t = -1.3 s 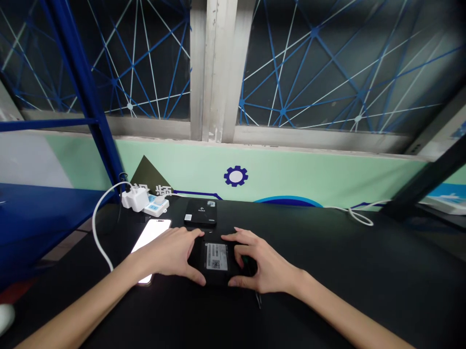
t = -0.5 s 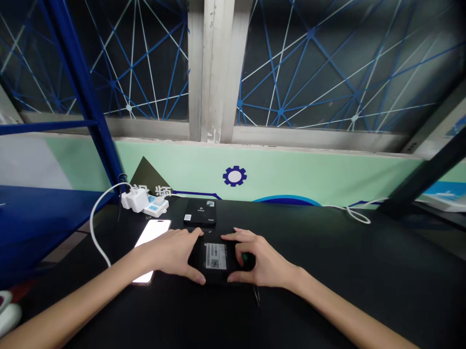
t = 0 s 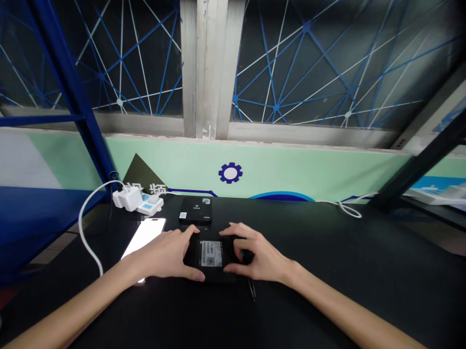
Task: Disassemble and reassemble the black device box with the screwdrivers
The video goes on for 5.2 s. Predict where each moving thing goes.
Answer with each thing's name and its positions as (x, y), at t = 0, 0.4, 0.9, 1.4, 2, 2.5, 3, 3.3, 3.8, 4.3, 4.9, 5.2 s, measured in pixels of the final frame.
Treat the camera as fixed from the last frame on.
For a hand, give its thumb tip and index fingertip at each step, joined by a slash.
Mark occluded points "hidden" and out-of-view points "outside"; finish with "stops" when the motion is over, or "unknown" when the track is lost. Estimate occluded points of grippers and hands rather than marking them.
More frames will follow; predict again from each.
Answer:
green and black screwdriver: (242, 258) (242, 258) (241, 243) (252, 219) (237, 222) (233, 226) (232, 224) (232, 225) (232, 228) (229, 231) stops
left hand: (206, 280)/(200, 232) (205, 281)/(201, 232) (204, 281)/(201, 231) (207, 281)/(200, 235) (201, 269)/(194, 238) (199, 275)/(195, 237) (203, 273)/(196, 236) (204, 273)/(195, 236) (204, 273)/(195, 234) (204, 272)/(200, 238) (204, 274)/(200, 239) (201, 264)/(200, 239)
right hand: (227, 271)/(245, 263) (240, 256)/(230, 229) (238, 248)/(233, 217) (248, 219)/(264, 203) (245, 217)/(246, 215) (240, 221)/(241, 219) (240, 220)/(241, 218) (243, 218)/(242, 216) (241, 221)/(241, 220) (238, 225)/(240, 223) (238, 224)/(239, 222) (235, 227)/(235, 225)

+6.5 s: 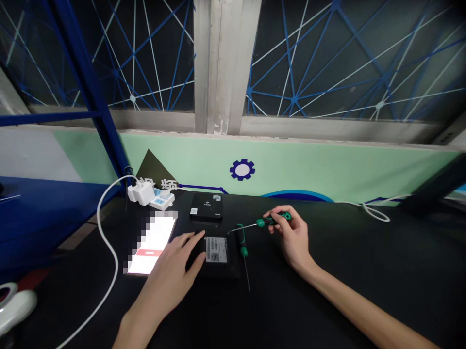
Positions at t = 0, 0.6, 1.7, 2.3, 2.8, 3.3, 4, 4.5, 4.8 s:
black device box with white barcode label: (216, 254) (216, 254) (216, 253) (216, 247) (216, 246) (215, 246) (212, 245) stops
green and black screwdriver: (261, 223) (259, 225) (244, 223) (255, 227) (253, 234) (254, 229) (250, 223) stops
right hand: (271, 211)/(273, 214) (270, 214)/(271, 216) (255, 221)/(254, 221) (264, 213)/(264, 217) (259, 216)/(261, 221) (261, 215)/(262, 218) (259, 216)/(259, 208) (261, 212)/(261, 213) (262, 212)/(261, 211)

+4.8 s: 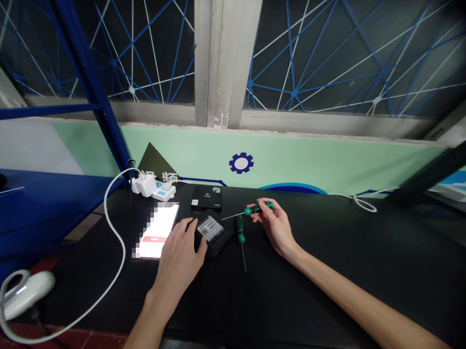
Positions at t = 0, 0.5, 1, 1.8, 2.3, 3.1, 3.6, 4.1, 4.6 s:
green and black screwdriver: (248, 211) (249, 212) (238, 204) (233, 204) (230, 203) (234, 207) stops
right hand: (260, 202)/(259, 202) (261, 202)/(260, 202) (241, 197)/(240, 189) (227, 212)/(224, 212) (229, 212)/(223, 209) (226, 214)/(233, 216) (230, 213)/(231, 218) (237, 220)/(232, 216) (239, 222)/(231, 220)

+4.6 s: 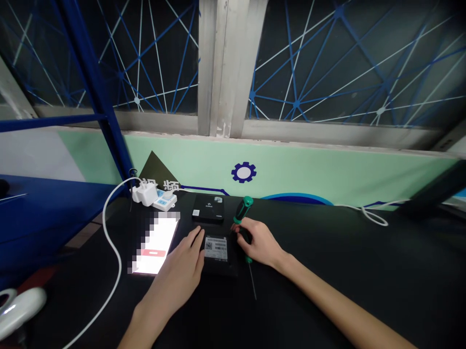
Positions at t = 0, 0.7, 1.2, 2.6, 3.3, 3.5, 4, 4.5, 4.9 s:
right hand: (242, 235)/(233, 233) (233, 229)/(229, 228) (232, 229)/(230, 233) (233, 228)/(226, 231) (231, 228)/(230, 233) (229, 227)/(231, 232) (233, 226)/(230, 231) stops

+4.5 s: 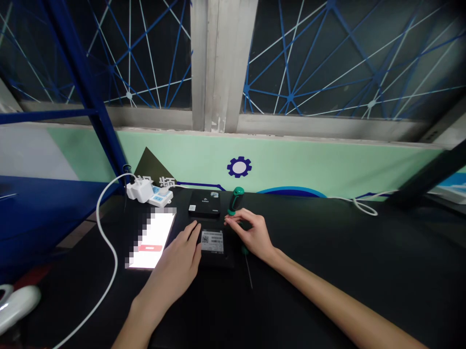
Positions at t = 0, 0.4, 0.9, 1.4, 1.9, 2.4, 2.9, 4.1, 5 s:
green and black screwdriver: (231, 212) (229, 212) (232, 212) (240, 204) (241, 203) (240, 205) (238, 207) stops
left hand: (200, 244)/(202, 224) (200, 243)/(203, 223) (200, 244)/(208, 228) (204, 245)/(212, 228) (197, 238)/(204, 231) (189, 240)/(201, 238) (205, 243)/(201, 224) stops
right hand: (227, 219)/(227, 223) (228, 218)/(224, 220) (228, 219)/(228, 222) (233, 212)/(235, 214) (234, 211)/(235, 213) (233, 212)/(234, 215) (232, 214)/(233, 218) (229, 213)/(230, 217) (231, 213)/(229, 218)

